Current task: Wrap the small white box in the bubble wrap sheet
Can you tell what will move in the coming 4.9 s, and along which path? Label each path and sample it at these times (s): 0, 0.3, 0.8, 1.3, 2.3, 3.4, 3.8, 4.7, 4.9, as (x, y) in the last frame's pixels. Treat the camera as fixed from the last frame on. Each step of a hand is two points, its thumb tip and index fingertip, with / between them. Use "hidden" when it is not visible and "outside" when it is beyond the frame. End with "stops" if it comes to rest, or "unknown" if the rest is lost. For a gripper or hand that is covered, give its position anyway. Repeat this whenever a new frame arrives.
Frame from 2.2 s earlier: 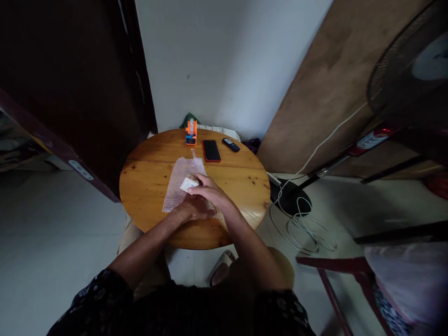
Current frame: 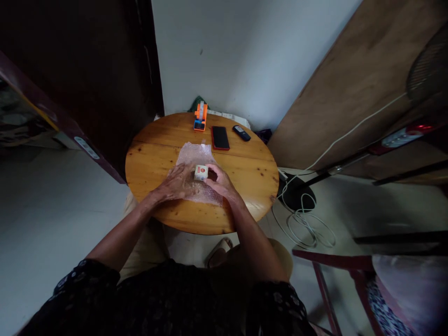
pinkish bubble wrap sheet: (197, 174) (198, 173) (197, 170) (203, 165) (205, 165) (203, 164) (202, 163) stops
left hand: (196, 191)/(195, 165) (183, 203)/(194, 190) (187, 192)/(191, 193) (194, 164)/(194, 166) (200, 166)/(196, 168) (201, 168)/(202, 166) (190, 166)/(192, 162) (181, 172)/(176, 171) (183, 170)/(179, 171)
right hand: (205, 180)/(203, 166) (204, 180)/(203, 167) (204, 180)/(203, 168) (220, 168)/(211, 161) (213, 169)/(213, 166) (208, 173)/(205, 167) (202, 176)/(200, 167) (200, 177)/(198, 171) (199, 177)/(198, 171)

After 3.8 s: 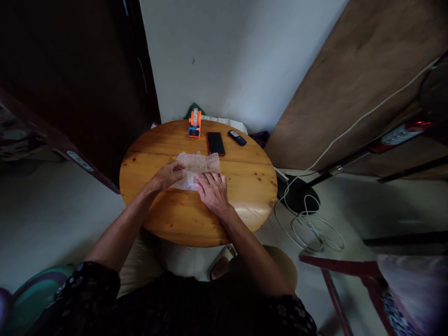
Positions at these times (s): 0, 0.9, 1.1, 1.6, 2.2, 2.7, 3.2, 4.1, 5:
pinkish bubble wrap sheet: (196, 171) (194, 171) (195, 171) (198, 169) (204, 169) (206, 172) (207, 173) (205, 172) (201, 169)
left hand: (184, 174)/(186, 170) (176, 180)/(171, 180) (178, 179)/(174, 180) (181, 176)/(178, 178) (193, 176)/(195, 179) (195, 180)/(199, 181) (196, 181)/(202, 180) (198, 184)/(205, 186) (197, 181)/(209, 170)
right hand: (196, 184)/(195, 175) (194, 185)/(193, 179) (194, 185)/(193, 179) (194, 185)/(193, 179) (196, 186)/(195, 180) (219, 176)/(217, 169) (217, 180)/(220, 176) (216, 183)/(218, 183) (206, 178)/(207, 168)

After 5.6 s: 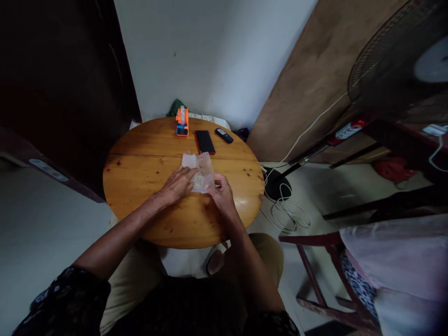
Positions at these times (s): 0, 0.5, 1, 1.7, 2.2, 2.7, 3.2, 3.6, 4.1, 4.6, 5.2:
pinkish bubble wrap sheet: (199, 174) (199, 173) (195, 171) (191, 170) stops
left hand: (191, 182)/(200, 172) (193, 183)/(201, 183) (193, 183)/(202, 179) (191, 183)/(194, 166) (194, 180)/(188, 168) (191, 184)/(192, 171) (193, 185)/(197, 170) (192, 185)/(198, 174) (192, 185)/(199, 176) (193, 186)/(202, 173) (189, 183)/(193, 174)
right hand: (207, 184)/(212, 175) (205, 182)/(207, 172) (202, 179)/(206, 167) (198, 182)/(195, 168) (198, 185)/(193, 167) (207, 177)/(201, 169) (197, 175)/(192, 179) (204, 165)/(201, 164) (192, 160)/(198, 159) (189, 158)/(194, 158) (193, 162)/(196, 163)

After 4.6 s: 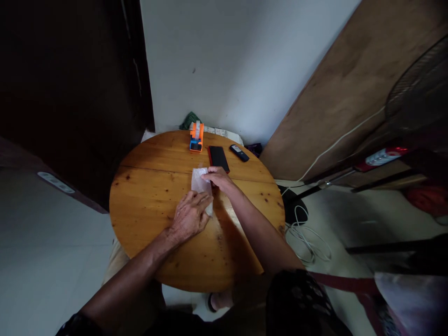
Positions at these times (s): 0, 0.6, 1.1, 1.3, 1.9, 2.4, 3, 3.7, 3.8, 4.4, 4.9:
pinkish bubble wrap sheet: (202, 188) (203, 190) (199, 187) (200, 189) (200, 199) (201, 210) (203, 204) (202, 198) stops
left hand: (203, 211)/(213, 197) (198, 206)/(203, 196) (198, 205)/(204, 196) (198, 204)/(203, 196) (195, 203)/(191, 192) (196, 212)/(198, 205) (203, 207)/(200, 201) (203, 200)/(200, 181) (202, 200)/(198, 179) stops
right hand: (200, 177)/(205, 177) (205, 185)/(208, 185) (200, 176)/(203, 175) (202, 184)/(205, 181) (206, 204)/(207, 201) (206, 217)/(203, 219) (207, 203)/(205, 200) (204, 202)/(206, 179) (204, 200)/(208, 177) (208, 193)/(210, 177) (207, 178)/(209, 171)

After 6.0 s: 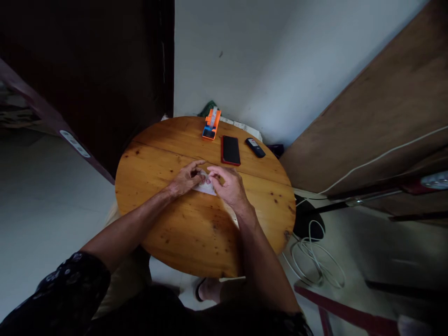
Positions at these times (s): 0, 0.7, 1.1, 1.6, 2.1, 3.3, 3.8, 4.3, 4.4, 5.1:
left hand: (205, 177)/(206, 163) (205, 176)/(206, 164) (205, 177)/(207, 165) (210, 182)/(207, 164) (209, 182)/(208, 163) (196, 171)/(196, 159) (197, 171)/(198, 163) (196, 172)/(197, 163) (197, 172)/(198, 164) (201, 173)/(200, 169)
right hand: (211, 176)/(203, 170) (215, 191)/(199, 189) (210, 191)/(200, 193) (213, 194)/(210, 168) (213, 191)/(210, 173) unknown

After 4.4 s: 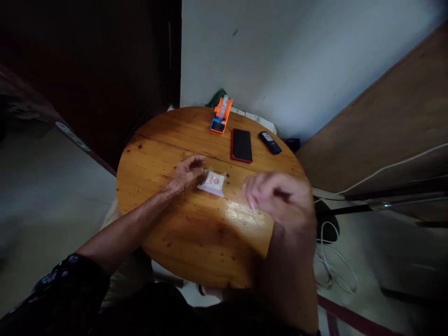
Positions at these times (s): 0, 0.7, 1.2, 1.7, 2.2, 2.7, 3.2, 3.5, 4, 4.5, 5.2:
small white box: (214, 181) (214, 182) (215, 181) (215, 182) (215, 183) (215, 183) (216, 184) (213, 182) (212, 182) (211, 182) (215, 191)
left hand: (203, 169)/(204, 161) (207, 172)/(206, 166) (210, 175)/(210, 169) (211, 176)/(210, 174) (211, 175)/(212, 171) (217, 180)/(212, 176) (214, 178)/(211, 173) (194, 163)/(194, 159) (201, 169)/(202, 165) (205, 175)/(207, 168) (216, 190)/(219, 164)
right hand: (263, 206)/(261, 212) (227, 164)/(228, 174) (220, 159)/(224, 151) (219, 167)/(217, 160) (219, 181)/(207, 175) (226, 177)/(218, 164) (225, 175)/(218, 164) (233, 171)/(227, 167) (219, 185)/(214, 181) (216, 177)/(212, 182) (237, 160)/(234, 162)

